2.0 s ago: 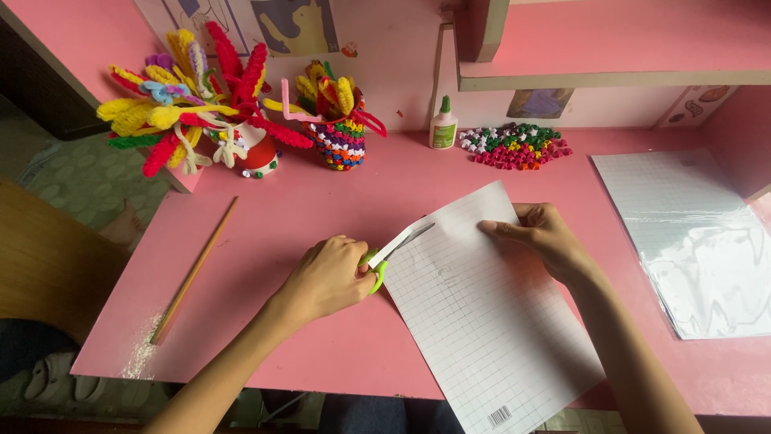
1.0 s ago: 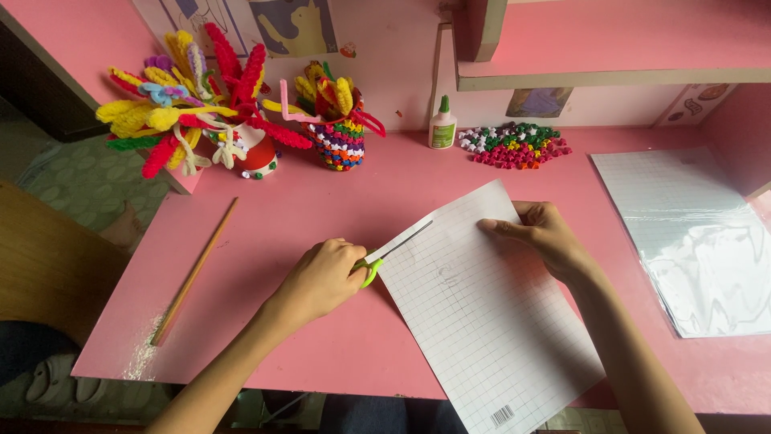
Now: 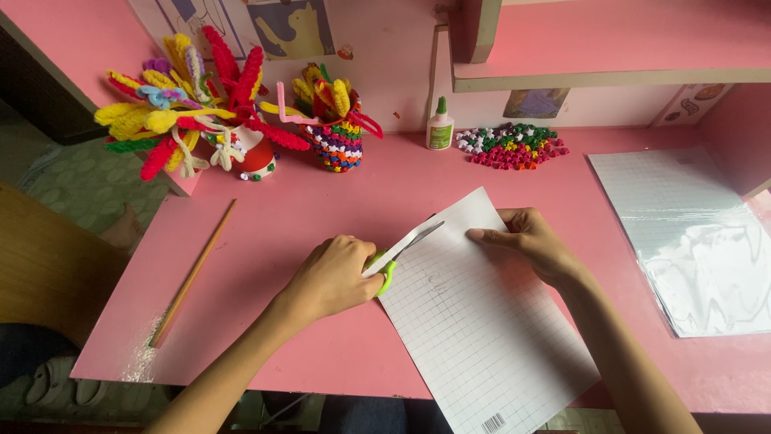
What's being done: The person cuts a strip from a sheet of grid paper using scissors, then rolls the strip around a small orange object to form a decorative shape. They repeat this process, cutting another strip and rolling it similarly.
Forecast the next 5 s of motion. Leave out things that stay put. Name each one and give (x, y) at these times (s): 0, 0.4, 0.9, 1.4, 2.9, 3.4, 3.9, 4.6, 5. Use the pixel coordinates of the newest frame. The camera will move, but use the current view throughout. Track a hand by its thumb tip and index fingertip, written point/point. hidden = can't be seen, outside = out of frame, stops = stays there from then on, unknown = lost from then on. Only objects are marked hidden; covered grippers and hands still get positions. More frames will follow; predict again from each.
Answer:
green-handled scissors: (394, 258) (392, 257) (390, 257) (401, 257) (407, 254) (417, 254) (414, 254) (425, 250) (440, 265)
sheet of grid paper: (482, 313) (482, 314) (482, 315) (481, 318) (480, 322) (477, 330) (475, 329) (456, 279) (456, 279)
orange paper strip: hidden hidden hidden hidden hidden hidden hidden (416, 233) (442, 235)
left hand: (378, 280)/(357, 284) (375, 274)/(354, 284) (373, 270)/(354, 285) (378, 278)/(367, 283) (388, 275)/(373, 284) (399, 274)/(384, 279) (393, 268)/(379, 282) (398, 263)/(385, 275) (425, 263)/(420, 266)
right hand: (477, 238)/(479, 243) (479, 236)/(481, 241) (478, 233)/(478, 234) (467, 233)/(468, 239) (462, 238)/(465, 244) (456, 248)/(464, 255) (457, 249)/(465, 255) (501, 225)/(525, 185) (441, 257)/(447, 249)

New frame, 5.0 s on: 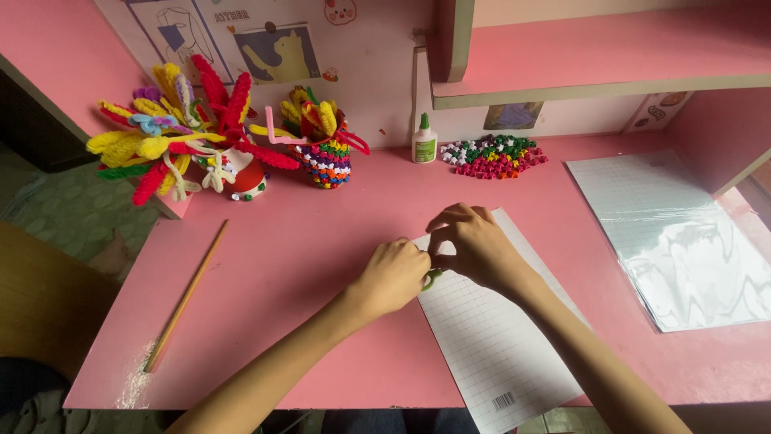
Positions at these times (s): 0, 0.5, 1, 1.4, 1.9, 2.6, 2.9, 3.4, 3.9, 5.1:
green-handled scissors: (431, 274) (443, 268) (421, 248) stops
orange paper strip: (431, 245) (474, 203) (463, 184) (469, 162) (474, 134) (471, 106) (447, 82) (468, 119) (455, 81) (455, 82)
left hand: (416, 273)/(412, 276) (421, 269)/(422, 256) (410, 194)/(445, 223) (448, 169)/(460, 187) (464, 86)/(473, 97) (459, 101)/(458, 104) (452, 84)/(447, 89) (459, 93)/(456, 96) (450, 82)/(435, 86) (441, 75)/(447, 92)
right hand: (431, 267)/(437, 258) (515, 198)/(513, 193) (496, 177)/(498, 168) (484, 177)/(495, 167) (466, 110)/(464, 111) (465, 99)/(448, 109) (452, 109)/(444, 116) (477, 85)/(453, 113) (475, 75)/(466, 114) (459, 95)/(464, 111)

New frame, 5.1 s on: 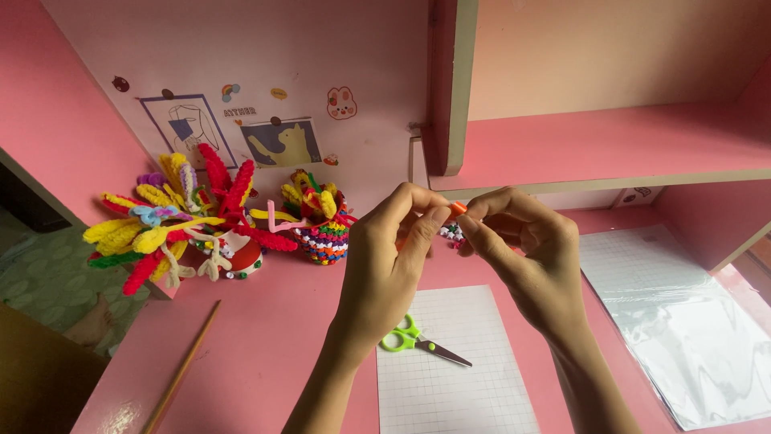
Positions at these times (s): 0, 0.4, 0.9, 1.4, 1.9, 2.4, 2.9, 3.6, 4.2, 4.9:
orange paper strip: (457, 209) (445, 218) (461, 210) (467, 212) (425, 227) (454, 214) (455, 215) (459, 251) (462, 242) (417, 199)
left hand: (444, 208)/(449, 218) (455, 215)/(451, 222) (451, 211)/(454, 207) (454, 213)/(458, 204) (457, 206)/(473, 204) (457, 213)/(464, 204) (447, 212)/(453, 217) (444, 211)/(453, 216) (457, 213)/(462, 209) (445, 212)/(453, 222)
right hand: (462, 219)/(466, 232) (471, 218)/(472, 234) (471, 218)/(475, 228) (474, 220)/(485, 235) (481, 214)/(494, 242) (471, 208)/(460, 213) (470, 213)/(460, 212) (463, 229)/(464, 220) (468, 221)/(476, 189) (465, 231)/(464, 214)

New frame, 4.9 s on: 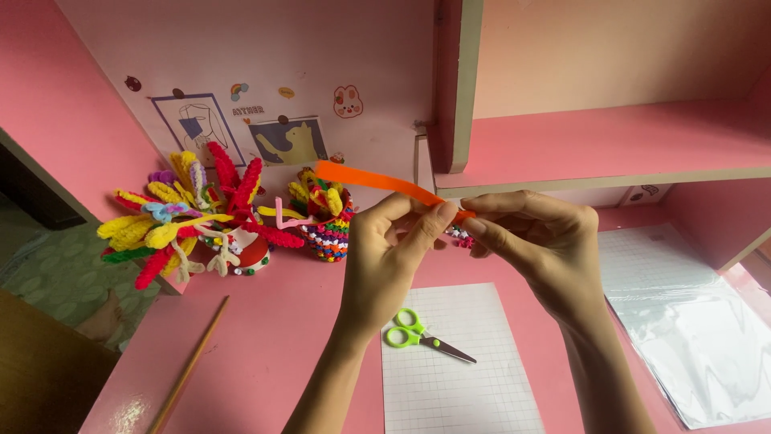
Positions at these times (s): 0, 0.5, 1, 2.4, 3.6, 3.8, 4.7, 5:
orange paper strip: (422, 195) (450, 202) (435, 200) (450, 204) (432, 203) (439, 201) (423, 205) (428, 206)
right hand: (469, 226)/(468, 210) (473, 230)/(464, 209) (467, 226)/(471, 209) (472, 216)/(466, 215) stops

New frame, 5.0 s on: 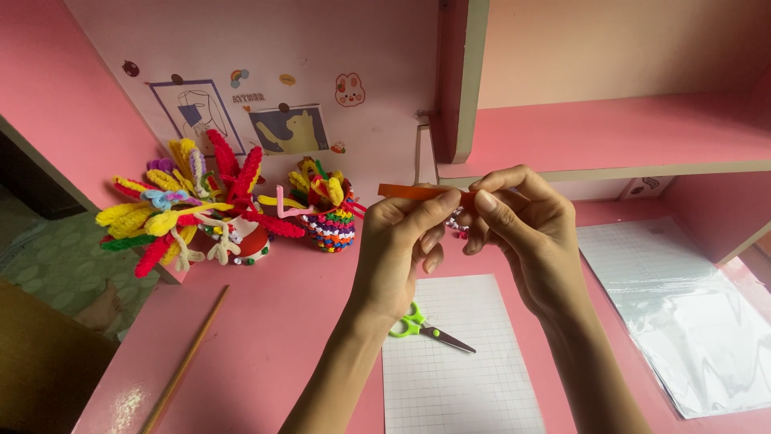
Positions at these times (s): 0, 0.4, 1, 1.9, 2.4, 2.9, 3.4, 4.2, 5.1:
orange paper strip: (434, 193) (443, 194) (452, 196) (448, 190) (455, 194) (463, 191) (460, 194) stops
left hand: (453, 197)/(464, 202) (460, 199)/(463, 212) (465, 208)/(463, 213) (455, 198)/(461, 203) (464, 212)/(468, 206) (458, 200)/(459, 193) (454, 198)/(464, 190) (469, 212)/(468, 210) (459, 194)/(469, 206)
right hand: (480, 199)/(478, 199) (479, 200)/(475, 204) (482, 203)/(458, 189) (482, 199)/(468, 187) (477, 207)/(461, 189) (476, 202)/(466, 197) (479, 198)/(473, 198) (482, 203)/(463, 197) (484, 198)/(462, 188)

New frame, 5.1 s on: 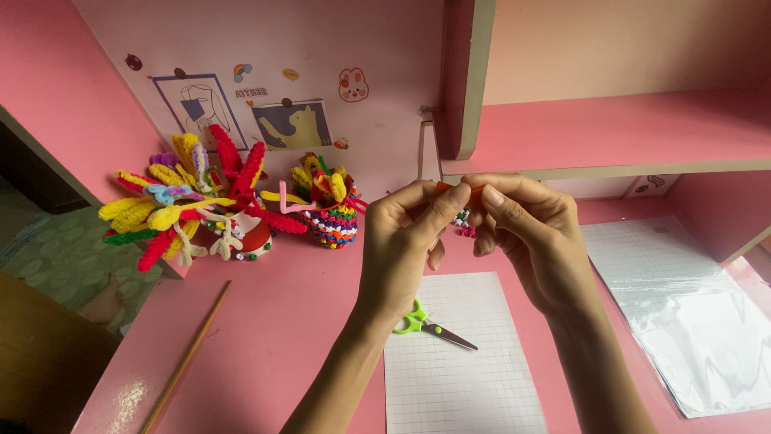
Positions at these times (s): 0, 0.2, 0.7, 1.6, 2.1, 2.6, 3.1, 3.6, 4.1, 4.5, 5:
orange paper strip: (470, 193) (471, 193) (469, 201) (482, 208) (474, 197) (459, 192) (470, 197) (464, 195) (469, 197) (467, 200) (471, 203)
left hand: (464, 190)/(473, 202) (465, 191)/(473, 196) (466, 208)/(471, 200) (469, 207)/(496, 188) (466, 200)/(466, 194) (446, 196)/(462, 193) (463, 196)/(465, 198) (456, 196)/(460, 187) (454, 192)/(459, 200) (454, 200)/(458, 204) (458, 201)/(461, 199)
right hand: (488, 195)/(466, 184) (486, 196)/(463, 183) (477, 208)/(472, 188) (502, 195)/(496, 208) (476, 204)/(477, 178) (467, 199)/(471, 184) (463, 208)/(472, 174) (465, 199)/(466, 182) (458, 212)/(468, 188) (459, 211)/(467, 194) (459, 216)/(468, 194)

